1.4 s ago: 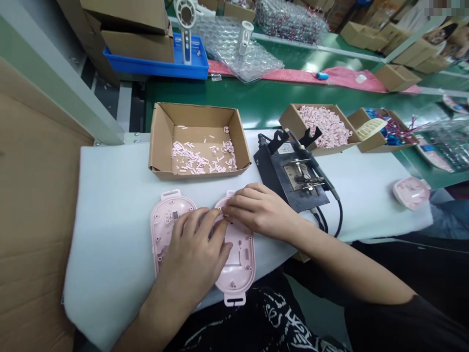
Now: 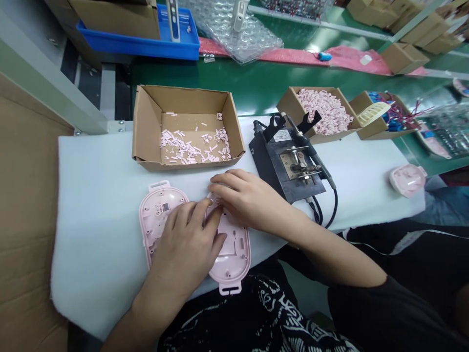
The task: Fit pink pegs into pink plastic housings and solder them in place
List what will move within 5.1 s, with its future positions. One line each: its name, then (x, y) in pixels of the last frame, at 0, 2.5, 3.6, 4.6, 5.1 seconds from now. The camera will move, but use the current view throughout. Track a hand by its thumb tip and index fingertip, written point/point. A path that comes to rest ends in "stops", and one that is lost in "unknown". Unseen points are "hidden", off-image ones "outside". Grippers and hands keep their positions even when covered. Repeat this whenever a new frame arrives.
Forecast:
black soldering iron: (311, 154) (282, 200) (282, 202) (279, 201) (251, 201)
small pink peg: (213, 198) (220, 200) (220, 200) (219, 200) (221, 203)
right hand: (225, 198)/(211, 191) (266, 203)/(275, 202) (270, 196)/(279, 207) (265, 192)/(289, 213) unknown

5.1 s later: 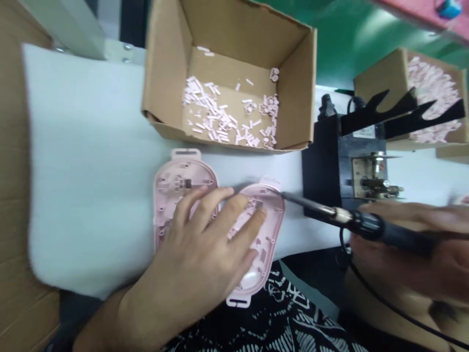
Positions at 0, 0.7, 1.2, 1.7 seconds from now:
pink plastic housing: (183, 215) (180, 227) stops
pink plastic housing: (253, 240) (245, 245) stops
black soldering iron: (319, 225) (256, 217) (249, 212) (253, 214)
left hand: (246, 244)/(255, 214) (174, 218)/(178, 193) stops

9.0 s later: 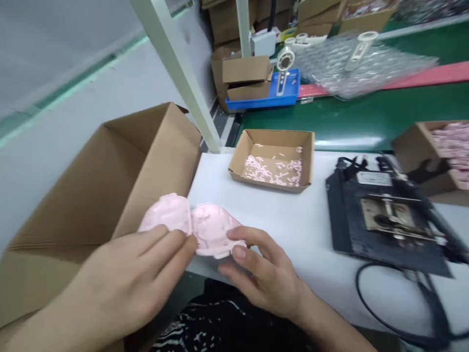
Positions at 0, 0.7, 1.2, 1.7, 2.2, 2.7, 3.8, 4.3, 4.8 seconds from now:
pink plastic housing: (166, 225) (219, 216) (224, 217) (229, 219) (234, 220) (236, 223) stops
pink plastic housing: (214, 230) (284, 232) (277, 227) (267, 221) stops
left hand: (187, 260)/(193, 247) (206, 236)/(214, 225) unknown
right hand: (232, 263)/(242, 246) (316, 268)/(300, 253) unknown

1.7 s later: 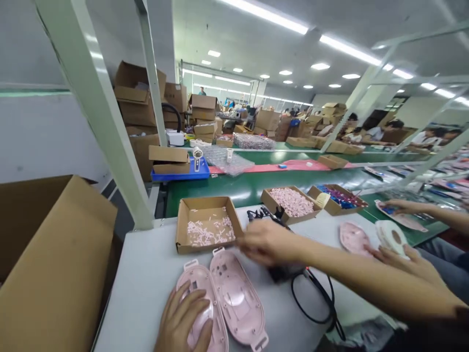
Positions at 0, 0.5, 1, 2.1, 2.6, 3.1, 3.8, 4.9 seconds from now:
pink plastic housing: (191, 337) (202, 331) (204, 336) (213, 334) (210, 337) (207, 334) (207, 333) (204, 340)
small pink peg: hidden hidden hidden (193, 287) (195, 297) (193, 292) (194, 292) hidden
small pink peg: hidden hidden hidden hidden hidden hidden (215, 235) (226, 274)
right hand: (239, 257)/(233, 254) (213, 235)/(217, 230) (214, 234)/(214, 231) (198, 287)/(191, 283) (194, 265)/(193, 263) (208, 237)/(207, 239) (224, 235)/(214, 238) (235, 275)/(229, 279)

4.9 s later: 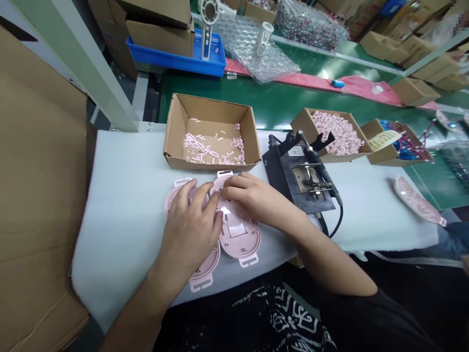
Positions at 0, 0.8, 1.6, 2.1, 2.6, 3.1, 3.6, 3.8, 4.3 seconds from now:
pink plastic housing: (236, 219) (238, 218) hidden hidden (234, 222) (238, 230) stops
black soldering iron: (317, 164) (317, 164) (317, 164) (354, 166) (319, 196) (306, 209) (295, 206) stops
small pink peg: (221, 193) (222, 191) hidden hidden hidden (227, 197) stops
right hand: (231, 196)/(224, 198) (234, 195)/(220, 188) (351, 162)/(347, 147) (365, 152)/(340, 158) (333, 198)/(306, 183) (287, 205)/(290, 208) (282, 203)/(285, 209) stops

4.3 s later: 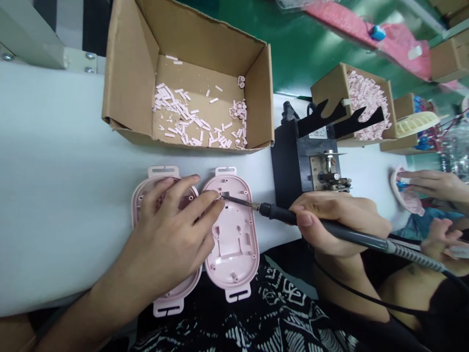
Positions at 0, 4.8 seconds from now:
pink plastic housing: (166, 240) (174, 248)
black soldering iron: (315, 223) (244, 228)
left hand: (212, 223)/(223, 204) (151, 230)/(160, 214)
right hand: (293, 210)/(300, 222) (231, 212)/(243, 227)

